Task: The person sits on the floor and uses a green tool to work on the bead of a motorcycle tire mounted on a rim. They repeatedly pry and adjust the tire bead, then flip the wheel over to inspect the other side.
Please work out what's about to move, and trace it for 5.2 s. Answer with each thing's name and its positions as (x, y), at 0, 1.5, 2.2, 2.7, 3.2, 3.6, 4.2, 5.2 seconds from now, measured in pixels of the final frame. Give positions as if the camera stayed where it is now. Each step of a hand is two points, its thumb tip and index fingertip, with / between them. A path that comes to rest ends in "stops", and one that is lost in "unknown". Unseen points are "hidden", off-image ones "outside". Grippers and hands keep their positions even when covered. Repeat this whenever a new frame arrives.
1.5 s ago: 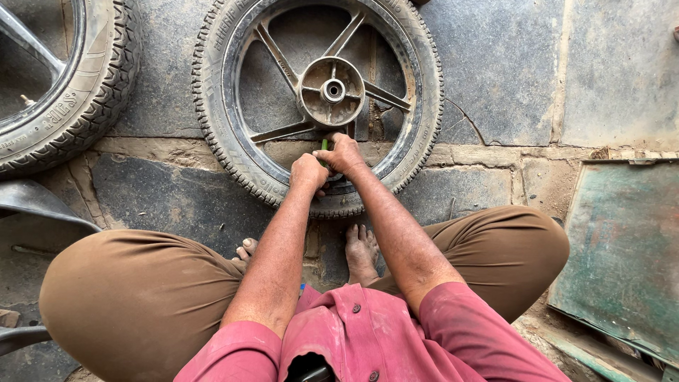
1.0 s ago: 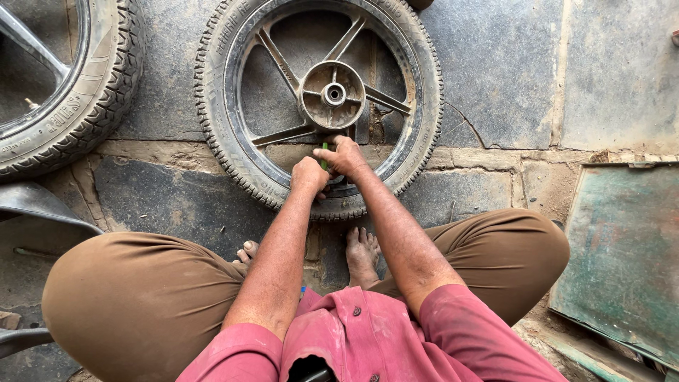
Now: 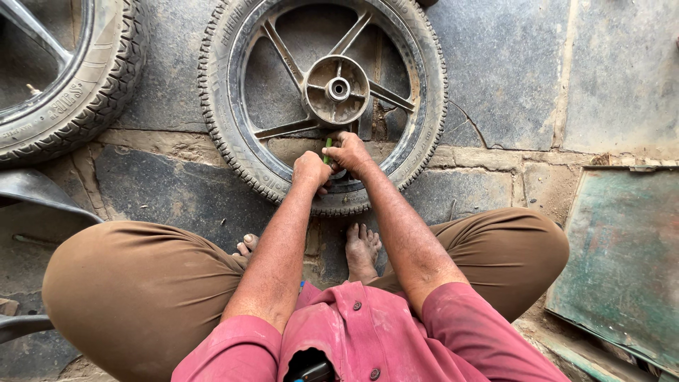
motorcycle wheel with tire and drum hub: (328, 90) (328, 90) (328, 90) (328, 90) (328, 90) (328, 90) (328, 90) (300, 65)
small green-handled tool: (328, 149) outside hidden hidden hidden hidden hidden hidden
left hand: (334, 171)/(325, 177) outside outside outside (41, 338)/(18, 341) (159, 82)/(133, 84) (159, 32)/(132, 39) (162, 63)/(151, 76)
right hand: (324, 151)/(326, 144) (557, 340)/(537, 340) unknown

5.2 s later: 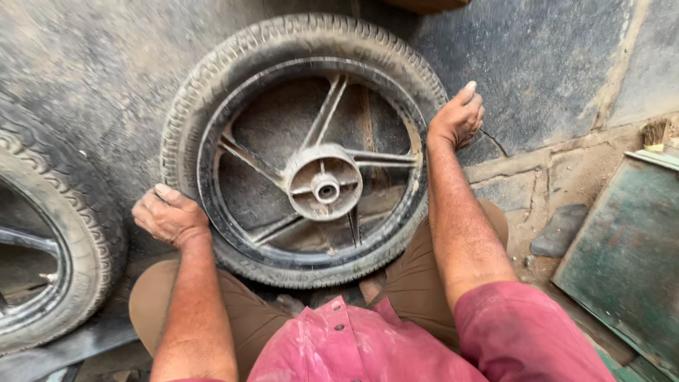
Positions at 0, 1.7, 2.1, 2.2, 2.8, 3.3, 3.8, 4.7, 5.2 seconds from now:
motorcycle wheel with tire and drum hub: (316, 164) (310, 167) (306, 157) (305, 157) (328, 172) (337, 159) stops
light wooden block: (424, 5) hidden hidden hidden hidden hidden hidden hidden outside
right hand: (471, 85)/(467, 95) (463, 83)/(459, 90) (467, 75)/(461, 80) (465, 73)/(464, 77) (452, 117)/(474, 95) (362, 223)/(378, 198) (364, 214)/(380, 192) unknown

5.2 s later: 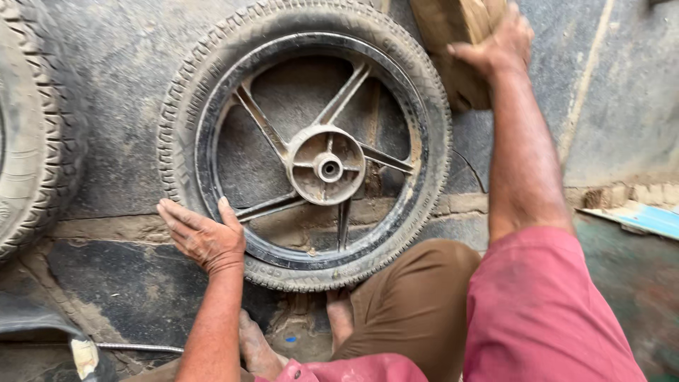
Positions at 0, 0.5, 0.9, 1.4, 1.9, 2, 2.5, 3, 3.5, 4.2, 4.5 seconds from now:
light wooden block: (462, 48) (476, 205) (464, 244) (451, 249) (449, 246) (449, 246) (449, 246) (447, 246) (417, 276) hidden hidden
metal tire lever: hidden hidden hidden hidden (410, 329) (406, 331) (483, 302) (478, 278) stops
blue and red handled pliers: hidden hidden hidden (415, 351) (410, 327) (410, 330) (476, 294) (461, 286) (448, 280) (448, 280) hidden
left hand: (223, 198)/(161, 202) (225, 205)/(167, 213) (227, 207)/(170, 212) (192, 210)/(141, 213) (182, 206)/(145, 214) (176, 205)/(137, 214) (182, 204)/(127, 210) (189, 203)/(132, 209) (193, 198)/(127, 206) (183, 189)/(113, 198) (168, 192)/(84, 206)
right hand: (451, 53)/(511, 5) (452, 249)/(486, 245) (450, 241)/(509, 226) (474, 244)/(500, 232) (391, 317)/(412, 320) (398, 314)/(419, 317) (492, 265)/(504, 270) (468, 210)/(500, 197) (418, 271)/(449, 260) (382, 315)/(384, 311) (389, 307)/(390, 303)

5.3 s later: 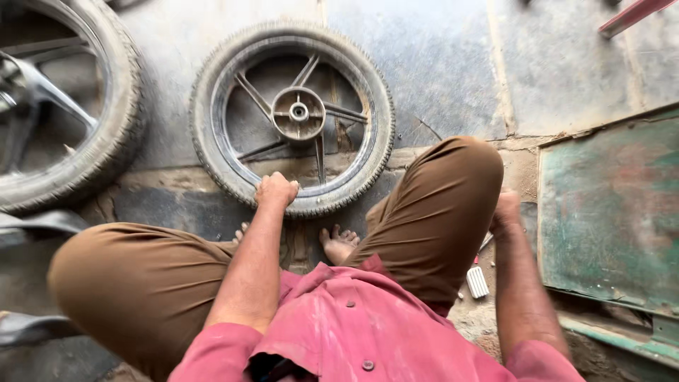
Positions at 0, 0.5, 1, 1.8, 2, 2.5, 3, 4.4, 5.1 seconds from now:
motorcycle wheel with tire and drum hub: (295, 117) (280, 111) (323, 67) (304, 62) (305, 68) (307, 83) (304, 44) outside outside
left hand: (295, 184)/(280, 182) (305, 153)/(288, 154) (260, 120)/(224, 118) (229, 99)/(191, 108) (214, 113)/(216, 131) (217, 118)/(239, 146) (212, 47)/(238, 35) outside outside
right hand: (490, 181)/(489, 183) (648, 32)/(628, 33) (410, 10)/(418, 11) (407, 52)/(434, 50) (411, 60)/(426, 63) (417, 91)/(395, 101) (444, 58)/(430, 66) outside outside

